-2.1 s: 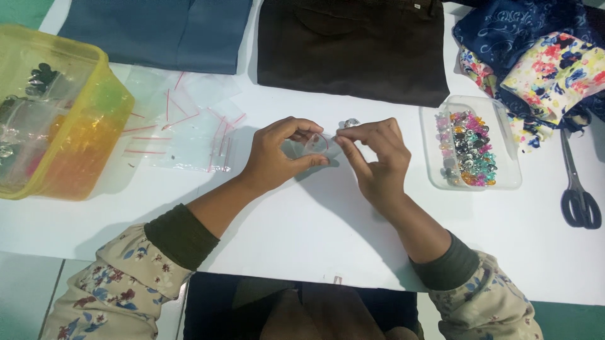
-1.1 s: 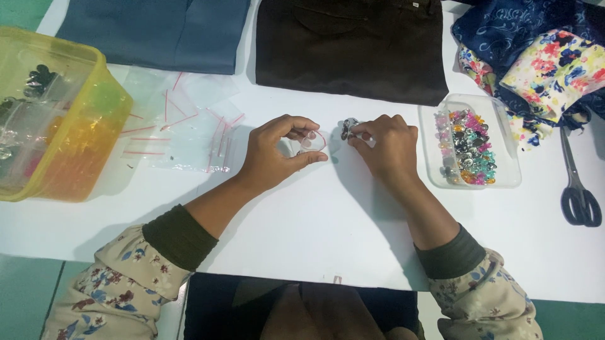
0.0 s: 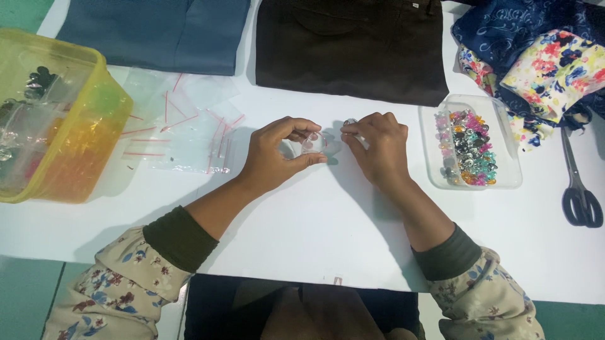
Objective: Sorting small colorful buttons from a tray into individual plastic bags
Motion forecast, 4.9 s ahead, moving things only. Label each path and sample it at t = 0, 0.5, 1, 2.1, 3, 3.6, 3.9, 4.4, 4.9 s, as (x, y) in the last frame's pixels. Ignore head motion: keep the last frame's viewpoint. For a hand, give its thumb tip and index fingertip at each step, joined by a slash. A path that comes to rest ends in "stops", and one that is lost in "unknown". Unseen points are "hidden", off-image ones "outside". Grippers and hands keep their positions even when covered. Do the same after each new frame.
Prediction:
small clear zip bag: (315, 144) (315, 144) (316, 145) (314, 144) (312, 139) (297, 123) (309, 133) (317, 148) (318, 146)
left hand: (327, 157)/(319, 130) (325, 158)/(319, 131) (327, 159)/(320, 132) (325, 158)/(318, 132) (326, 152)/(315, 125) (310, 130)/(299, 104) (321, 143)/(309, 111) (332, 161)/(325, 123) (330, 160)/(325, 124)
right hand: (348, 135)/(346, 131) (346, 142)/(345, 137) (333, 141)/(331, 132) (358, 133)/(355, 131) (350, 126)/(346, 119) (350, 135)/(346, 131) (345, 129)/(341, 124) (328, 146)/(326, 141) (354, 120)/(353, 112)

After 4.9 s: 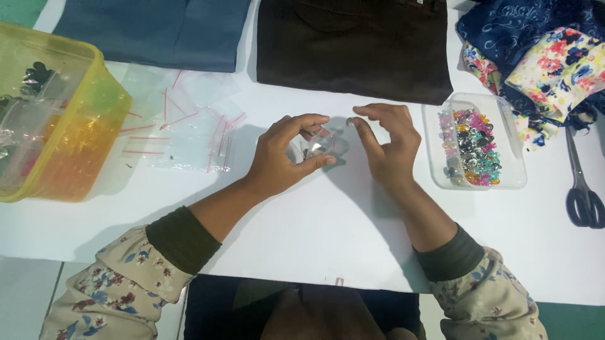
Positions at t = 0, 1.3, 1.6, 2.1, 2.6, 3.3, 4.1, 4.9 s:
small clear zip bag: (320, 144) (318, 144) (320, 145) (319, 146) (320, 145) (319, 148) (330, 149) (321, 159)
left hand: (333, 159)/(327, 122) (331, 158)/(325, 122) (330, 159)/(324, 122) (333, 158)/(327, 120) (331, 159)/(326, 123) (332, 160)/(327, 124) (327, 146)/(330, 151) (322, 144)/(323, 145)
right hand: (357, 118)/(356, 110) (354, 123)/(350, 122) (336, 139)/(331, 136) (351, 126)/(344, 113) (354, 132)/(347, 123) (334, 143)/(326, 134) (342, 138)/(343, 130) (328, 139)/(335, 123)

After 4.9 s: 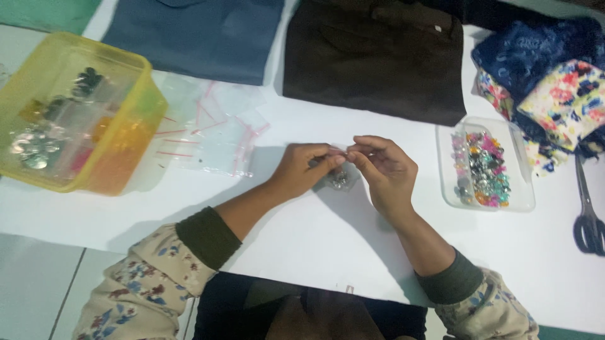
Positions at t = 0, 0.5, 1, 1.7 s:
small clear zip bag: (341, 172) (291, 129) (153, 130) (43, 108)
left hand: (344, 158)/(344, 158) (289, 121)/(288, 121) (115, 113)/(111, 107) (8, 107)/(19, 113)
right hand: (350, 154)/(357, 139) (299, 129)/(311, 89) (157, 153)/(151, 129) (40, 102)/(35, 95)

